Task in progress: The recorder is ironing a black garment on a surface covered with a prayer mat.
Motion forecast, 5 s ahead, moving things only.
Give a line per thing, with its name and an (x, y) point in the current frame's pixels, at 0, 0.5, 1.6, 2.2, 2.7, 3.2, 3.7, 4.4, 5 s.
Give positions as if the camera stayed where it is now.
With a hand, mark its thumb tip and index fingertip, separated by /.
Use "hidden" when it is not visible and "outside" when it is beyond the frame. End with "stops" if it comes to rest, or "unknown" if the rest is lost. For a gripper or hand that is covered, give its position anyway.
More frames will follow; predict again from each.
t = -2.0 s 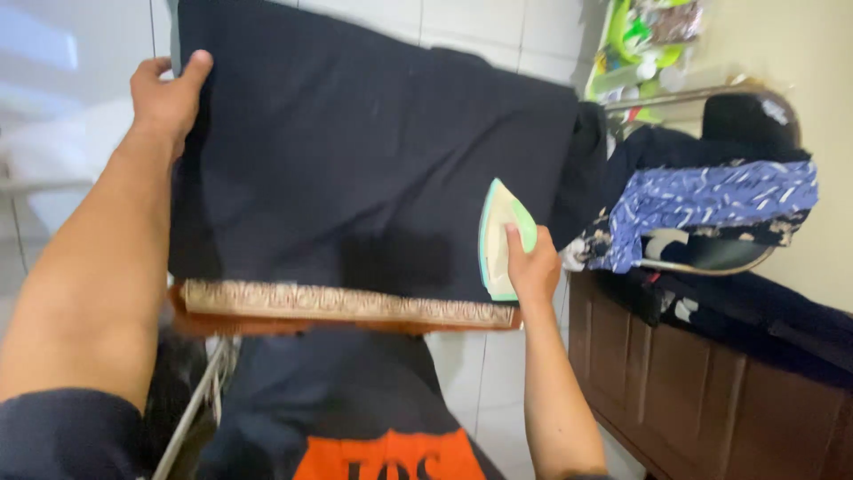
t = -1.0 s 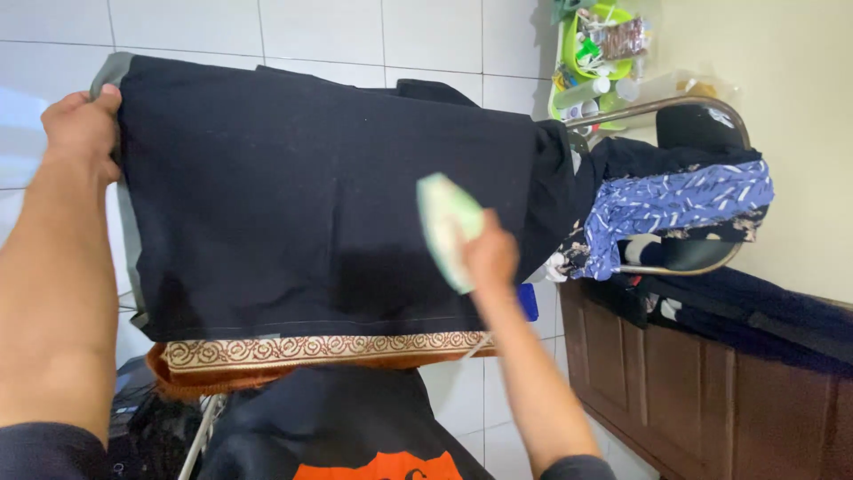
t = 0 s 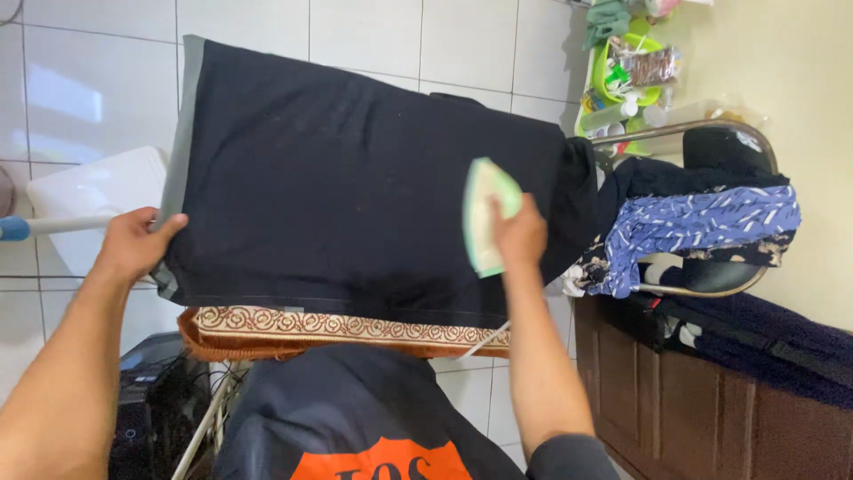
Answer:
green and cream clothes iron: (490, 217) (463, 273) (483, 259) (405, 299) (403, 294) (410, 282) (416, 318) (374, 309) (355, 294)
black garment: (363, 189) (364, 193) (364, 193) (351, 203) (362, 206) (351, 213) (363, 219) (360, 215) (371, 219)
left hand: (188, 221)/(181, 224) (369, 159)/(373, 139) (308, 102)/(298, 97) (182, 278)/(167, 281) (150, 283)/(146, 275) (114, 313)/(103, 301) (147, 317)/(134, 294) (161, 311)/(156, 283) (161, 305)/(147, 292)
right hand: (491, 196)/(513, 204) (462, 265)/(481, 272) (482, 245)/(499, 254) (415, 315)/(418, 296) (393, 299)/(416, 286) (406, 277)/(429, 272) (407, 328)/(422, 312) (370, 320)/(382, 299) (344, 303)/(365, 287)

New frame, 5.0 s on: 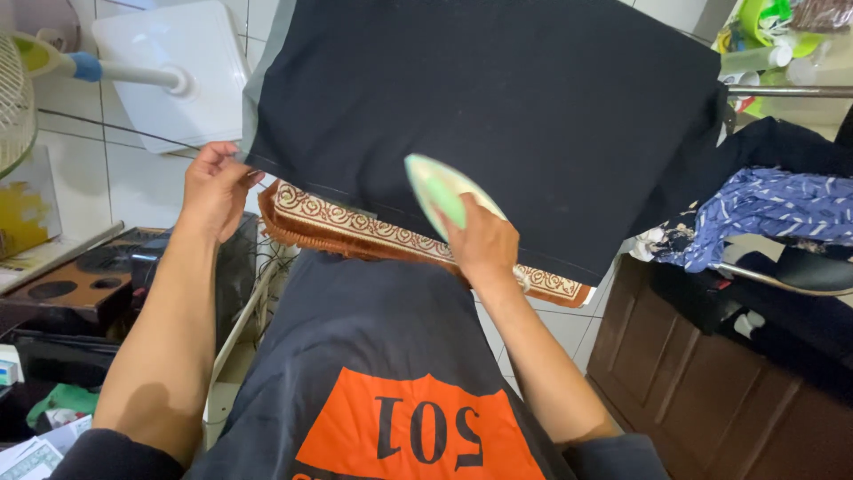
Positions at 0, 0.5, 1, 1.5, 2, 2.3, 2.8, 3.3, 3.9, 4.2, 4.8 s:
green and cream clothes iron: (450, 201) (423, 213) (461, 143) (493, 199) (464, 200) (468, 113) (358, 180) (366, 192) (482, 209) (379, 193) (373, 200)
black garment: (473, 127) (469, 115) (473, 123) (453, 114) (450, 116) (466, 118) (468, 119) (471, 115) (462, 113) (463, 110) (471, 115)
left hand: (248, 165)/(237, 149) (233, 168)/(215, 150) (227, 165)/(211, 172) (229, 158)/(214, 160) (220, 166)/(204, 154) (221, 172)/(217, 177) (232, 171)/(218, 161) (237, 169)/(219, 166) (230, 173)/(215, 174) (218, 154)/(216, 149) (232, 161)/(224, 144)
right hand: (438, 208)/(461, 197) (409, 237)/(417, 214) (457, 133)/(487, 133) (503, 201)/(526, 199) (457, 210)/(483, 192) (475, 102)/(507, 93) (344, 202)/(344, 171) (356, 213)/(354, 183) (475, 216)/(492, 204) (359, 210)/(366, 184) (369, 220)/(362, 194)

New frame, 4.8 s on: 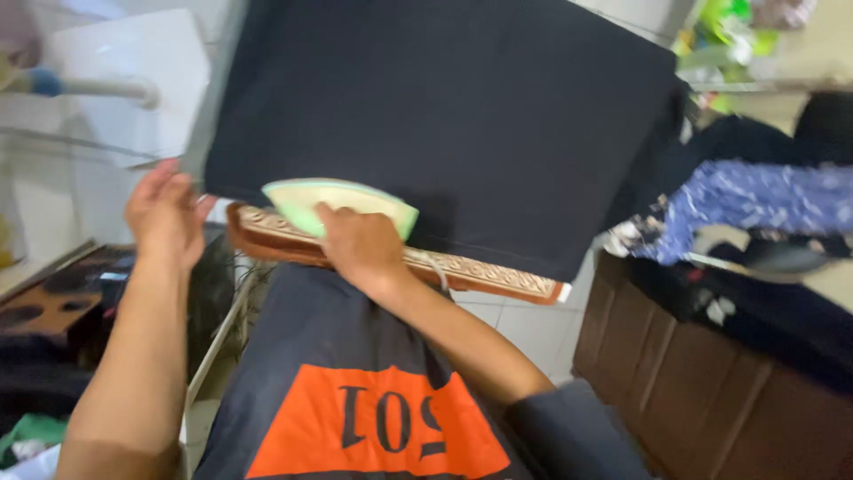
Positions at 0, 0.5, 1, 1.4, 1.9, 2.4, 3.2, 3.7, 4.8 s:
green and cream clothes iron: (340, 211) (546, 240) (461, 85) (455, 150) (493, 292) (497, 300) (503, 271) stops
black garment: (433, 120) (413, 115) (415, 119) (432, 110) (426, 109) (470, 97) (469, 90) (470, 98) (448, 72)
left hand: (191, 180)/(182, 164) (161, 163)/(182, 151) (202, 204)/(179, 193) (216, 178)/(221, 190) (293, 172)/(301, 201) (296, 116)/(321, 100) (232, 91)/(246, 97) (221, 85)/(246, 72) (613, 118)/(571, 65)
right hand: (331, 233)/(323, 207) (546, 234)/(558, 237) (459, 69)/(495, 70) (452, 151)/(479, 132) (469, 304)/(485, 295) (470, 311)/(481, 299) (594, 258)/(565, 264) (700, 253)/(693, 231) (472, 260)/(472, 246)

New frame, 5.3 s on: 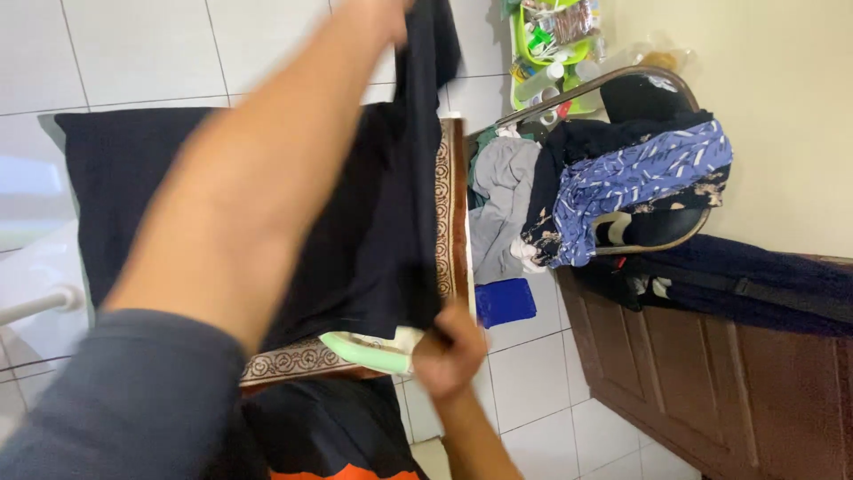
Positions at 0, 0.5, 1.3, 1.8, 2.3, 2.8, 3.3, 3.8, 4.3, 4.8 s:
black garment: (313, 220) (204, 238) (270, 232) (264, 211) (258, 191) (282, 211) (290, 210) (286, 220) (298, 214) (307, 222)
right hand: (419, 325)/(441, 322) (511, 342)/(511, 320) (617, 335)/(645, 321) unknown

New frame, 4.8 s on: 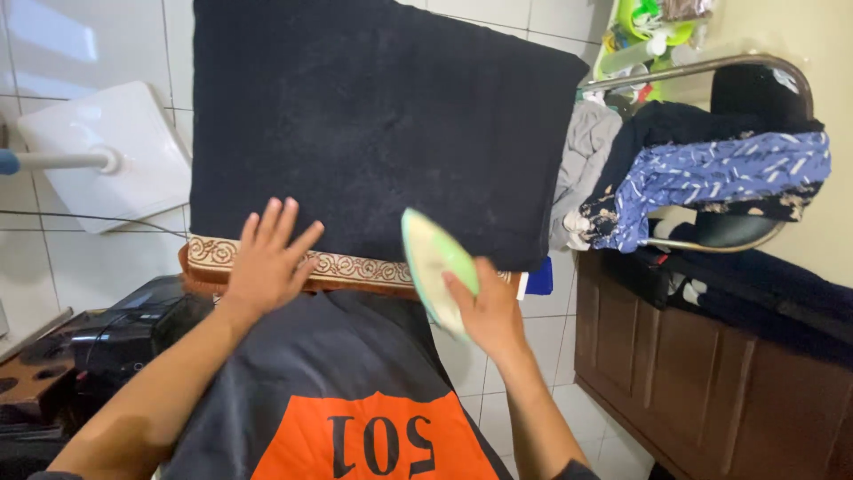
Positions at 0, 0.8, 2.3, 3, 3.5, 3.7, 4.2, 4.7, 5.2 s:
green and cream clothes iron: (439, 269) (541, 116) (506, 228) (291, 168) (324, 111) (310, 205) (493, 233) (332, 225) (488, 229)
black garment: (376, 140) (376, 140) (357, 138) (379, 136) (390, 133) (376, 135) (355, 141) (370, 145) (357, 139)
left hand: (310, 257)/(309, 221) (311, 271)/(315, 232) (171, 209)/(196, 208) (159, 226)/(176, 213) (174, 223)/(183, 224) (169, 226)/(181, 220) (140, 228)/(163, 213) (185, 236)/(200, 240) (258, 224)/(264, 240)
right hand: (439, 276)/(453, 264) (545, 90)/(564, 105) (507, 215)/(523, 223) (274, 186)/(294, 165) (319, 110)/(349, 101) (292, 225)/(314, 198) (492, 228)/(508, 227) (314, 244)/(336, 226) (490, 217)/(504, 225)

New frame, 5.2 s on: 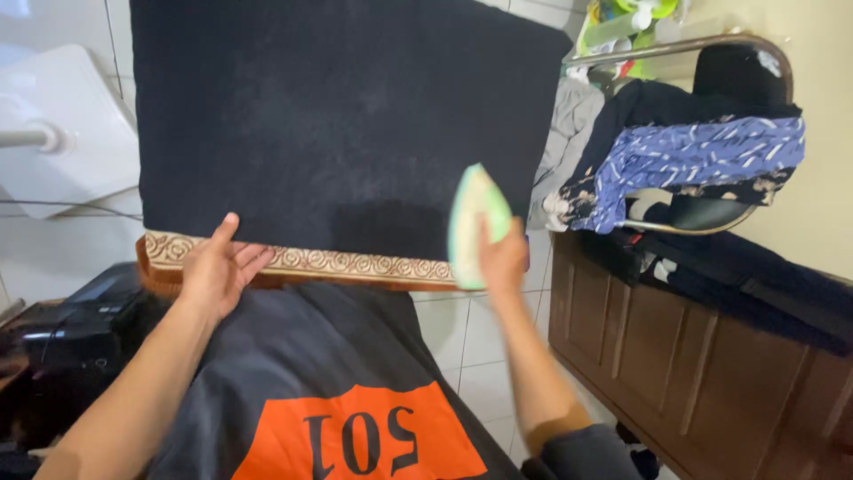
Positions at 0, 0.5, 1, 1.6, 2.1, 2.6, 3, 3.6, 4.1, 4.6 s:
green and cream clothes iron: (478, 227) (527, 101) (431, 156) (383, 205) (372, 158) (381, 214) (329, 214) (353, 240) (376, 231) (432, 232)
black garment: (340, 123) (348, 123) (344, 117) (345, 121) (348, 124) (348, 131) (354, 131) (348, 130) (347, 142) (330, 127)
left hand: (232, 217)/(238, 233) (233, 219)/(231, 241) (228, 217)/(228, 241) (230, 217)/(236, 241) (231, 221)/(240, 242) (229, 222)/(235, 241) (143, 213)/(166, 213) (137, 219)/(149, 239) (142, 217)/(151, 237) (126, 229)/(145, 239)
right hand: (481, 214)/(495, 221) (539, 71)/(557, 90) (430, 146)/(456, 154) (378, 210)/(402, 204) (368, 144)/(398, 141) (376, 211)/(400, 210) (308, 226)/(337, 212) (329, 259)/(345, 239) (365, 248)/(386, 226) (429, 238)/(452, 228)

